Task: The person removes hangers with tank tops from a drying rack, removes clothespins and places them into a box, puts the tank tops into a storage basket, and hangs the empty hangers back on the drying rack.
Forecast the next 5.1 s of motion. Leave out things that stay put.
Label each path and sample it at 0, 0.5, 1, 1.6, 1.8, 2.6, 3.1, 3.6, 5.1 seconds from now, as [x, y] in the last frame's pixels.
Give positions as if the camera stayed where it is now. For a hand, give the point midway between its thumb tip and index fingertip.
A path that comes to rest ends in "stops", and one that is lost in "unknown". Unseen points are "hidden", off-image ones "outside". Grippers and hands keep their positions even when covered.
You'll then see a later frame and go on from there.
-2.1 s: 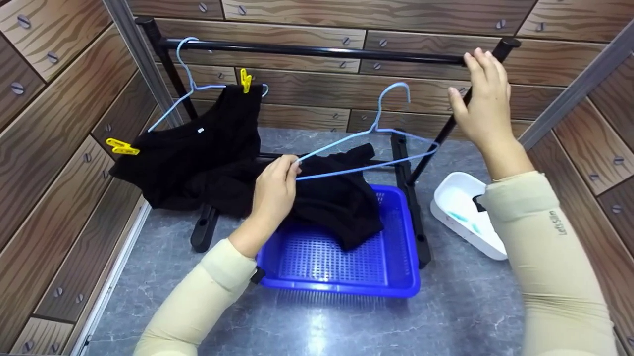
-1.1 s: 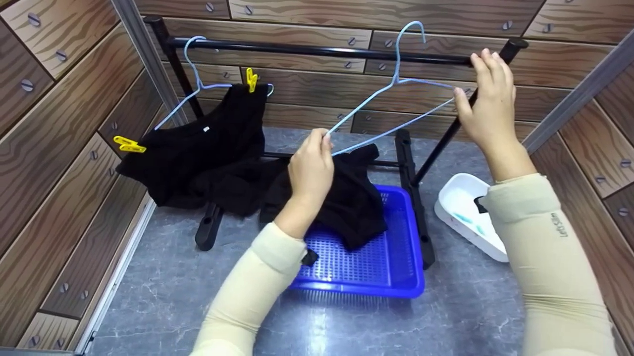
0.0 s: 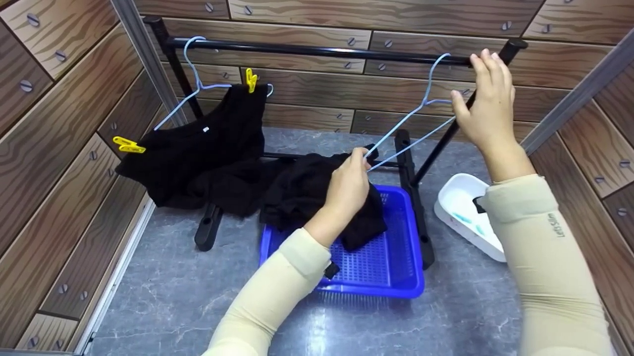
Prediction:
left hand: [373, 162] [388, 168] [386, 177] [373, 191] [368, 195] [315, 189] [264, 161] [211, 141] [152, 162]

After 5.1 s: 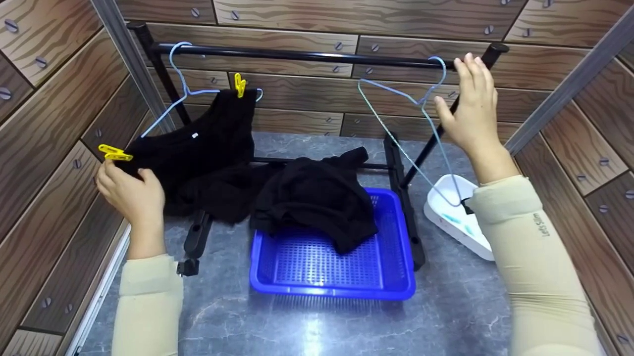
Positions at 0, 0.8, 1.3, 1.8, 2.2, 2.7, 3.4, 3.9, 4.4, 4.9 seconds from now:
light blue wire hanger: [187, 93] [191, 93] [194, 91] [197, 88] [199, 85] [208, 82] [237, 94] [270, 104] [299, 121] [316, 140]
black tank top: [193, 158] [201, 160] [203, 160] [205, 160] [207, 159] [213, 158] [229, 169] [251, 182] [271, 192] [284, 203]
yellow clothespin: [240, 85] [235, 81] [236, 79] [241, 81] [244, 78] [256, 72] [289, 82] [327, 96] [354, 117] [367, 140]
yellow clothespin: [115, 153] [133, 157] [138, 153] [139, 147] [140, 144] [145, 142] [166, 150] [190, 153] [216, 158] [237, 169]
left hand: [138, 169] [153, 171] [158, 169] [158, 164] [159, 160] [165, 161] [185, 168] [207, 172] [231, 176] [248, 187]

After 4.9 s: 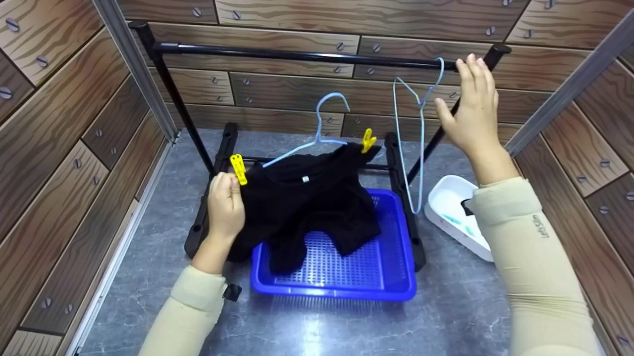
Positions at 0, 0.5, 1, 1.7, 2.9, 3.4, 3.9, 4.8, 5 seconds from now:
light blue wire hanger: [318, 140] [323, 156] [322, 161] [318, 159] [328, 162] stops
black tank top: [287, 204] [293, 210] [293, 212] [293, 213] [301, 213] stops
yellow clothespin: [369, 140] [369, 157] stops
yellow clothespin: [239, 169] [246, 179] [249, 182] [248, 184] [262, 191] stops
left hand: [249, 187] [257, 196] [258, 198] [259, 199] [270, 206] stops

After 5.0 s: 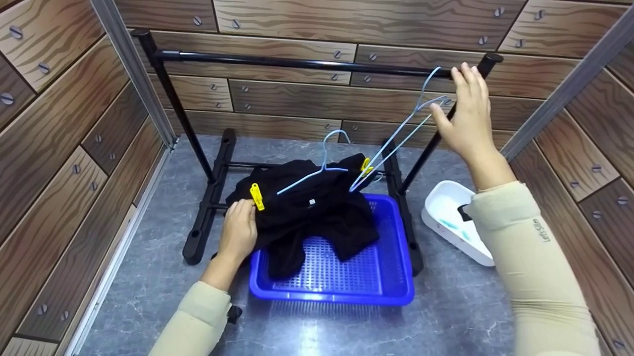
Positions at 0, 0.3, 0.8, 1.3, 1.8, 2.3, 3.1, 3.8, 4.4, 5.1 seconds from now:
yellow clothespin: [366, 166] [365, 169] [363, 166] [360, 165] [362, 166] [363, 169] [363, 177] [362, 181] stops
right hand: [448, 96] [448, 95] [447, 95] [448, 96] [447, 95] [446, 98] [368, 145] [361, 177] [373, 188] [382, 187]

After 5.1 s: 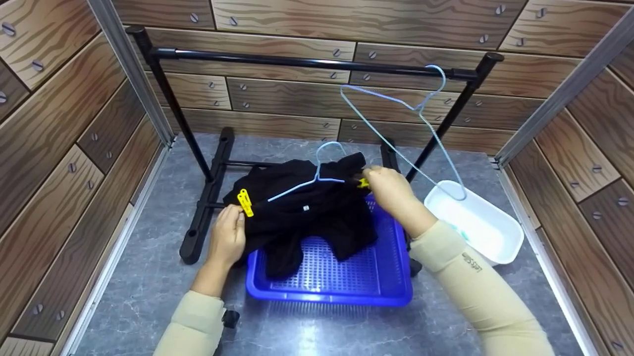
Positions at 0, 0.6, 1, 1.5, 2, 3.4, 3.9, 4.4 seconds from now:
yellow clothespin: [364, 183] [369, 184] [373, 183] [372, 190] [380, 182] [478, 183] [480, 211] [475, 229]
right hand: [380, 188] [382, 190] [385, 190] [384, 195] [392, 187] [488, 188] [487, 214] [482, 232]

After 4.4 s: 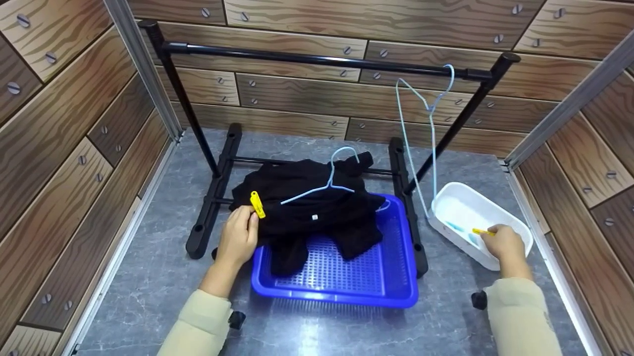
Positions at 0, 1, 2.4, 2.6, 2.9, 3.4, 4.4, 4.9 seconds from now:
light blue wire hanger: [330, 186] [332, 187] [331, 186] [332, 186] [332, 186] [338, 174] [338, 194] [339, 195]
black tank top: [303, 225] [304, 225] [304, 224] [303, 224] [303, 225] [296, 225] [290, 255] [291, 255]
right hand: [490, 236] [489, 237] [466, 182] [445, 178] [387, 180] [310, 192] [266, 211] [273, 203]

